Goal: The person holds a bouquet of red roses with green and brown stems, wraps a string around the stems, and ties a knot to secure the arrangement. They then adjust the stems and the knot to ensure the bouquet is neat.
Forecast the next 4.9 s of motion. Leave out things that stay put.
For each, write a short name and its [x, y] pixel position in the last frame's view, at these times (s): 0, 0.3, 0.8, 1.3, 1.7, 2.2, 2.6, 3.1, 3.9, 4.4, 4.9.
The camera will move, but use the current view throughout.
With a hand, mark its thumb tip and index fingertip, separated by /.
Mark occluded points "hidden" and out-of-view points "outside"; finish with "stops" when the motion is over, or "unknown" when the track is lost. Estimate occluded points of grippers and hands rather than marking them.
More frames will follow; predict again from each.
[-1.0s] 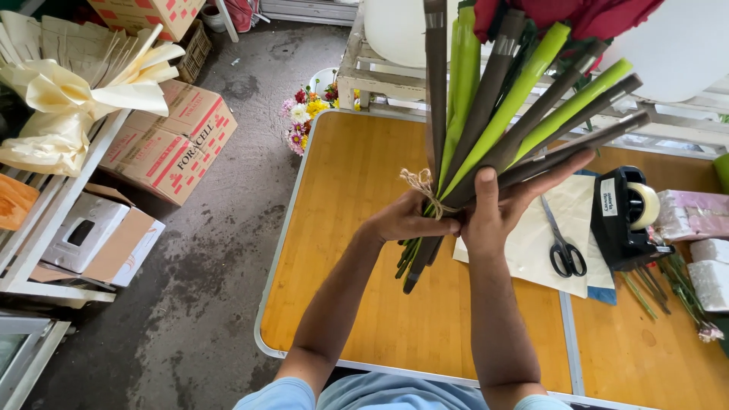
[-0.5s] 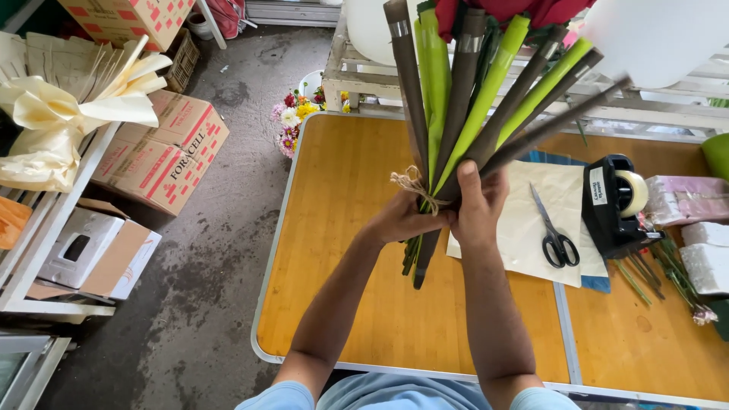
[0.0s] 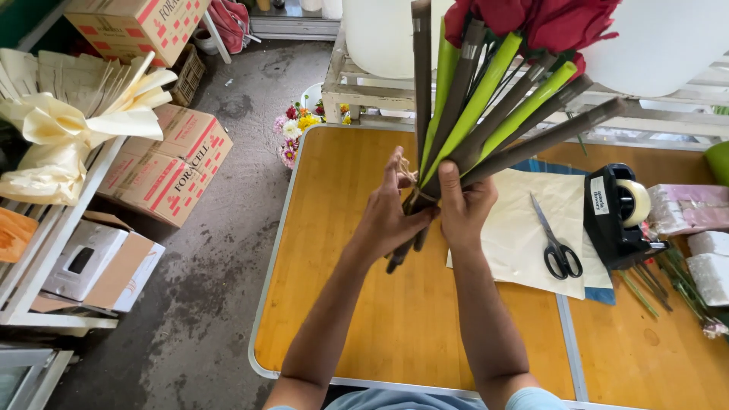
bouquet of red roses with green and brown stems: [469, 114] [467, 114] [452, 120] [438, 120] [441, 121] [431, 130] [447, 129] [444, 127] [441, 131] [447, 134] [444, 128]
left hand: [436, 213]/[395, 149] [448, 207]/[423, 155] [432, 210]/[425, 187] [429, 185]/[424, 188] [426, 182]/[426, 189] [411, 174]/[435, 178] [415, 175]/[440, 192] [419, 185]/[438, 178] [419, 185]/[439, 176] [422, 184]/[446, 184] [421, 191]/[446, 191]
right hand: [451, 170]/[452, 169] [442, 170]/[450, 169] [457, 168]/[454, 162] [438, 163]/[440, 155] [442, 168]/[457, 141] [459, 176]/[533, 156] [458, 181]/[497, 148] [453, 180]/[448, 157] [437, 182]/[450, 174] [444, 175]/[449, 172] [442, 171]/[452, 169]

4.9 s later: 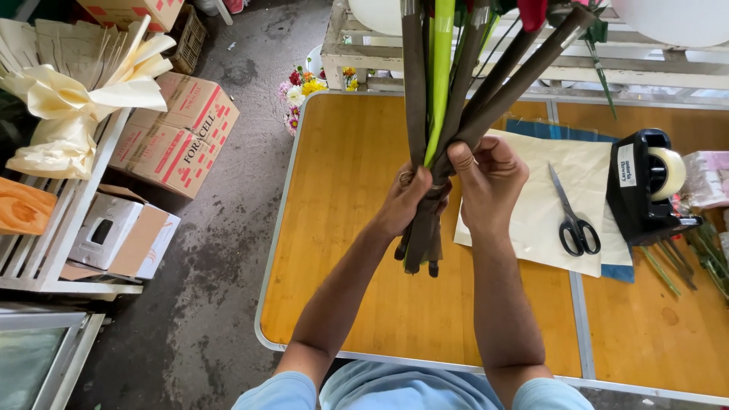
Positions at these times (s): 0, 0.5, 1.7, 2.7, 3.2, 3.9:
bouquet of red roses with green and brown stems: [453, 93] [466, 96] [442, 84] [395, 96] [402, 91] [393, 91]
left hand: [427, 166]/[454, 166] [459, 191]/[453, 186] [449, 177]/[427, 159] [409, 171]/[417, 139] [392, 147]/[408, 141] [393, 149]/[400, 136]
right hand: [450, 143]/[461, 141] [475, 138]/[491, 117] [429, 115]/[435, 97] [372, 215]/[399, 151] [376, 206]/[431, 148] [418, 188]/[435, 151]

